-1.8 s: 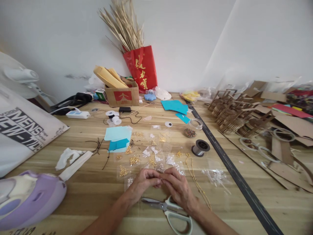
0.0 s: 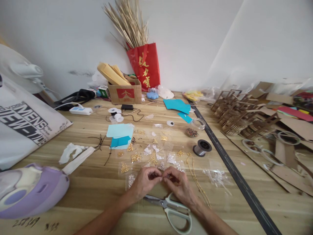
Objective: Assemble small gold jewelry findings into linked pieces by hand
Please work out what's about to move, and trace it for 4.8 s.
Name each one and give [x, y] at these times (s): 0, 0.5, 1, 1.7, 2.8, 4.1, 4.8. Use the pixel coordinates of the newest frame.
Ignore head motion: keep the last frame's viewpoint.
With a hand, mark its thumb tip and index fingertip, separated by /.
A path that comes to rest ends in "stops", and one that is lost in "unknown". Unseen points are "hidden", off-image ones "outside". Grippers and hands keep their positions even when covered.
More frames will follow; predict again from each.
small gold linked jewelry piece: [162, 177] [162, 177] [163, 177] [163, 177] [163, 175] [151, 162] [151, 161]
left hand: [163, 179]/[163, 181] [163, 179]/[162, 180] [162, 178]/[162, 180] [163, 178]/[162, 180] [162, 176]/[162, 180] [152, 161]/[150, 163] [152, 160]/[150, 163]
right hand: [164, 179]/[163, 180] [163, 179]/[163, 180] [162, 178]/[163, 181] [163, 177]/[164, 181] [164, 176]/[164, 179] [197, 154]/[195, 152] [174, 168]/[172, 171]

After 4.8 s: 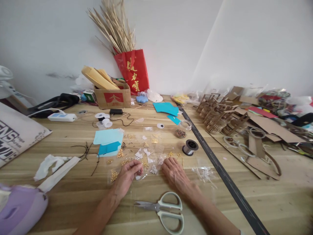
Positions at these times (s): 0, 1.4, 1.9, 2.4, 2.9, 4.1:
small gold linked jewelry piece: [142, 166] [147, 171] stops
left hand: [143, 165]/[141, 168] [146, 170]/[147, 172] [145, 172]/[145, 172] [145, 171]/[145, 172] [147, 174]/[147, 174] [146, 171]/[144, 172]
right hand: [166, 170]/[163, 173] [157, 181]/[157, 186] [159, 179]/[157, 183] [159, 179]/[157, 184] [159, 175]/[156, 168] [151, 171]/[151, 176]

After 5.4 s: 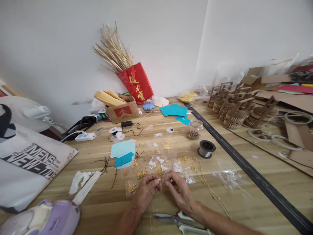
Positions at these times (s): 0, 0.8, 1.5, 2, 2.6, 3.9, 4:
right hand: [167, 181]/[166, 186] [166, 181]/[165, 187] [166, 183]/[165, 189] [164, 184]/[162, 185] [164, 185]/[160, 187] [170, 174]/[169, 179] [170, 173]/[169, 178]

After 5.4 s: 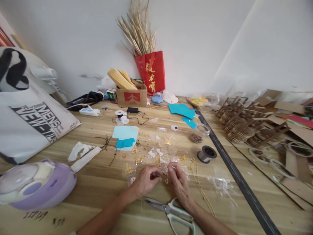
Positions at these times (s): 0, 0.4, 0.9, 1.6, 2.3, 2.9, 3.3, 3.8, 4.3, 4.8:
left hand: [160, 179]/[163, 179] [165, 179]/[165, 180] [165, 176]/[161, 179] [162, 171]/[160, 174] [161, 172]/[158, 174] [161, 173]/[158, 174] [159, 173]/[158, 174] [159, 170]/[157, 172] [160, 172]/[159, 175] [161, 169]/[160, 174]
right hand: [170, 168]/[168, 171] [166, 172]/[164, 175] [167, 173]/[164, 171] [171, 169]/[169, 167] [170, 167]/[169, 165] [164, 175]/[161, 172] [163, 174]/[160, 176] [165, 173]/[162, 170] [162, 174]/[160, 174] [161, 174]/[160, 174]

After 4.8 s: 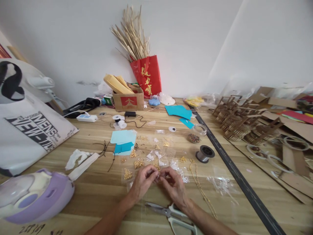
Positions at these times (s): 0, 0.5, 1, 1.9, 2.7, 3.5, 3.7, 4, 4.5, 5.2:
left hand: [159, 172]/[159, 177] [160, 173]/[159, 177] [158, 169]/[156, 173] [157, 170]/[156, 175] [158, 171]/[158, 175] [160, 172]/[159, 176] [160, 172]/[160, 173] [165, 184]/[164, 176] [159, 178]/[160, 178] [153, 175]/[155, 177]
right hand: [160, 177]/[159, 177] [158, 179]/[159, 178] [161, 176]/[159, 179] [160, 180]/[158, 182] [160, 177]/[158, 175] [161, 176]/[161, 180] [163, 173]/[163, 177] [164, 171]/[164, 176] [165, 168]/[165, 173] [162, 172]/[163, 177]

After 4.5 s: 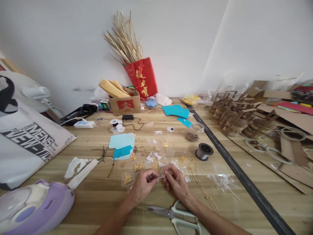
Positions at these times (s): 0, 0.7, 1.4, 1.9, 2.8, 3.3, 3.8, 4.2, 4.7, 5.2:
small gold linked jewelry piece: [161, 177] [158, 177] [157, 178] [157, 177] [155, 176] [155, 176] [157, 180] [159, 184] stops
left hand: [159, 180]/[160, 180] [153, 178]/[155, 179] [153, 179]/[153, 178] [154, 177]/[153, 176] [151, 173]/[152, 171] [151, 172]/[151, 171] [151, 178]/[155, 180] [153, 185]/[156, 188] [152, 181]/[155, 186] [158, 170]/[158, 174]
right hand: [164, 170]/[165, 175] [161, 174]/[163, 179] [161, 177]/[162, 181] [162, 172]/[163, 177] [161, 177]/[161, 181] [161, 177]/[161, 181] [163, 179]/[162, 183] [165, 179]/[165, 183] stops

